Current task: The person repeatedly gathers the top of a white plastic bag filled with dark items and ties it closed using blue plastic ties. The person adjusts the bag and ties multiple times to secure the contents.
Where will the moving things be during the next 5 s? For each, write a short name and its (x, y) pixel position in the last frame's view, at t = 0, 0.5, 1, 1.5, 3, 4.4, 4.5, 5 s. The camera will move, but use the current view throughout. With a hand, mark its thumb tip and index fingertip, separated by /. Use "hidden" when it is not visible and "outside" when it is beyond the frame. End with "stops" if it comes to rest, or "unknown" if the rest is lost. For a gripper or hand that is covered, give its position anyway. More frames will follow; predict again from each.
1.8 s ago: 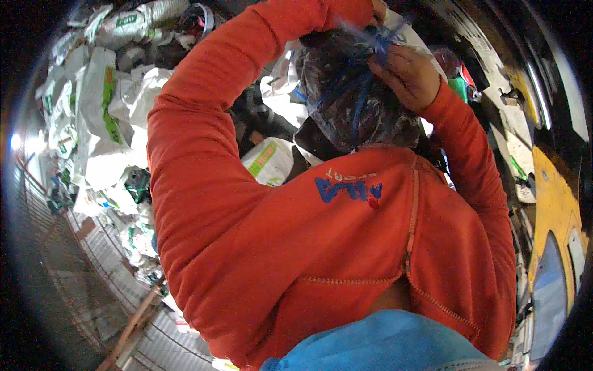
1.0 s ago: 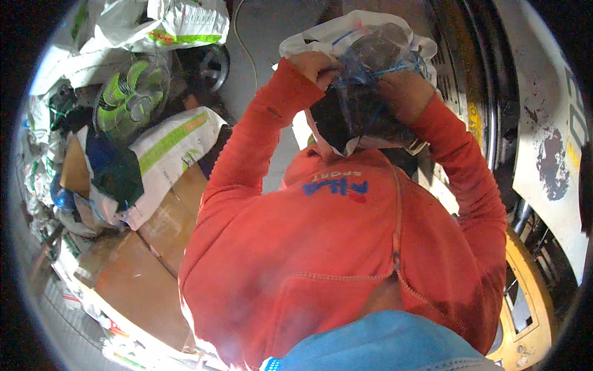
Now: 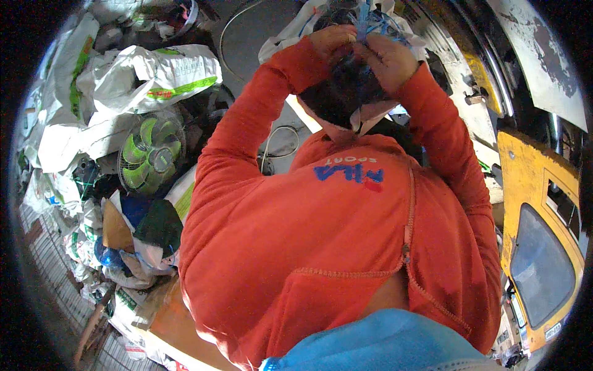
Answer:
white sack filled with dark items: (347, 74) (367, 75) (349, 57) (347, 53) (364, 79) (355, 65) (355, 64) (356, 58)
blue plastic string: (363, 26) (385, 37) (382, 49) (379, 50) (381, 47) (371, 40) (371, 41) (366, 42)
left hand: (346, 52)/(359, 42) (355, 47)/(361, 43) (359, 73)/(361, 69) (358, 68)/(357, 68) (343, 94)/(363, 99) (333, 80)/(342, 78) (339, 84)/(346, 83) (335, 80)/(351, 89)
right hand: (360, 52)/(361, 45) (368, 121)/(372, 111) (358, 115)/(367, 113) (353, 104)/(371, 103) (317, 90)/(325, 91) (338, 111)/(346, 111) (349, 113)/(357, 112) (332, 110)/(335, 106)

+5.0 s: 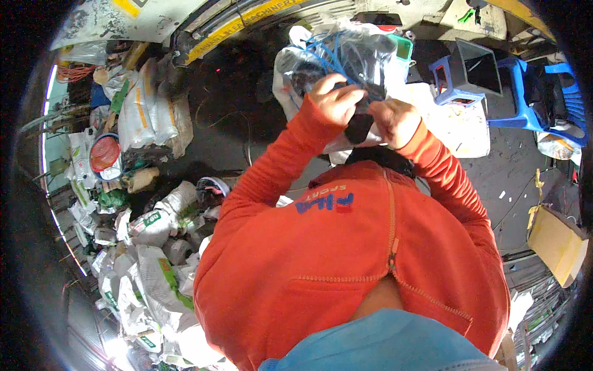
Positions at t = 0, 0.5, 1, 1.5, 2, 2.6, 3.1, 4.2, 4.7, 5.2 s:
white sack filled with dark items: (341, 72) (344, 70) (350, 77) (348, 66) (352, 68) (344, 68) (345, 72) (353, 66) stops
blue plastic string: (329, 58) (327, 45) (329, 45) (309, 40) (320, 54) (325, 44) (321, 45) stops
left hand: (353, 99)/(366, 90) (315, 48)/(319, 49) (323, 61)/(336, 65) (308, 50)/(310, 55) (304, 28)/(301, 31) (311, 45)/(308, 48) (306, 48)/(306, 46) (296, 34)/(297, 42) (294, 31)/(297, 43) (297, 32)/(302, 40)
right hand: (378, 116)/(375, 110) (329, 22)/(322, 21) (376, 72)/(363, 49) (322, 40)/(304, 36) (333, 45)/(332, 47) (343, 24)/(351, 34) (321, 12)/(329, 21) (340, 28)/(338, 28) (349, 26)/(337, 29) (361, 27)/(347, 30)

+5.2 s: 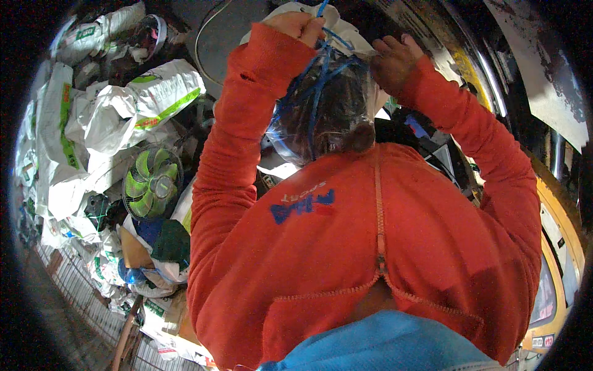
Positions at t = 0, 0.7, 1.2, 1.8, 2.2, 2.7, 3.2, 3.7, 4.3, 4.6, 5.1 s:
white sack filled with dark items: (326, 97) (323, 104) (329, 95) (336, 91) (326, 92) (327, 93) stops
blue plastic string: (326, 54) (321, 65) (324, 55) (327, 48) (324, 52) stops
left hand: (319, 25)/(317, 31) (319, 19)/(309, 29) (315, 26)/(309, 33) (307, 26)/(305, 36) (305, 27)/(304, 36) (309, 28)/(306, 37) (307, 25)/(305, 35) (309, 28)/(306, 35) stops
right hand: (384, 77)/(373, 62) (377, 63)/(366, 51) (381, 68)/(370, 62) (383, 86)/(374, 72) (363, 78)/(361, 75) (363, 70)/(365, 64) (353, 74)/(347, 65) (360, 67)/(359, 66) (360, 73)/(364, 66) (362, 69)/(363, 61) (371, 69)/(371, 65)

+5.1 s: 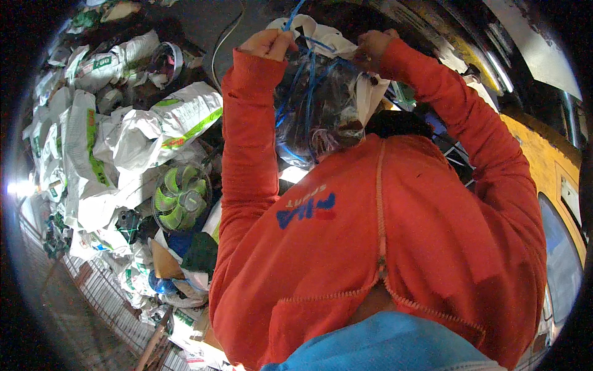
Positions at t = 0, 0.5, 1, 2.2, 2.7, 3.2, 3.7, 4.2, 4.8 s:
white sack filled with dark items: (326, 93) (325, 92) (324, 93) (307, 107) (302, 99) (308, 102) (304, 99) (303, 96) (309, 100)
blue plastic string: (309, 58) (307, 57) (307, 57) (301, 68) (320, 54) (312, 55) (312, 54) (319, 59) (330, 93)
left hand: (291, 37)/(291, 45) (289, 35)/(291, 48) (281, 46)/(289, 42) (313, 42)/(317, 38) (307, 48)/(312, 40) (305, 41)/(309, 37) (305, 32)/(309, 27) (314, 30)/(320, 24) (335, 43)/(348, 40)
right hand: (365, 67)/(365, 63) (353, 70)/(355, 68) (360, 60)/(359, 54) (314, 82)/(320, 76) (332, 56)/(335, 64) (317, 5)/(325, 18) outside (317, 1)/outside (341, 10)/(358, 11)

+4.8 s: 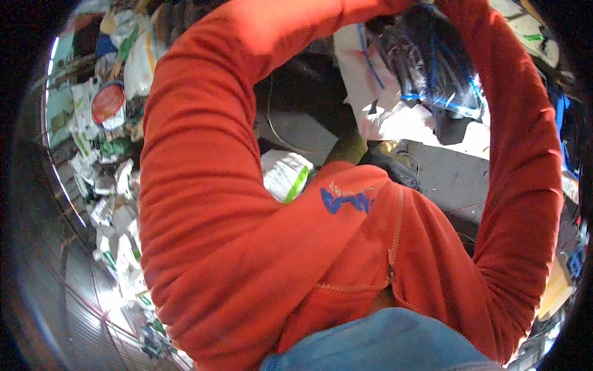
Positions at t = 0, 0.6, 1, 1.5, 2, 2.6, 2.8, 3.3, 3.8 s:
white sack filled with dark items: (417, 74) (396, 49) (405, 57) (409, 54) (407, 57) (408, 43) (406, 39) (402, 33) (410, 59)
blue plastic string: (431, 56) (404, 4) (396, 22) (403, 23) (402, 25) (411, 18) (405, 15) (406, 10) (421, 29)
left hand: (406, 6)/(409, 1) (395, 6)/(392, 7) (400, 22)/(398, 25) (394, 16)/(399, 18) (397, 28)/(396, 30) (420, 11)/(411, 21) (416, 5)/(408, 18) (413, 18)/(410, 18) (406, 21)/(408, 18)
right hand: outside outside (396, 6)/(408, 14) (404, 15)/(412, 25) (394, 14)/(408, 21) (408, 10)/(406, 25) (410, 5)/(409, 18) outside/(405, 5) (445, 15)/(456, 28)

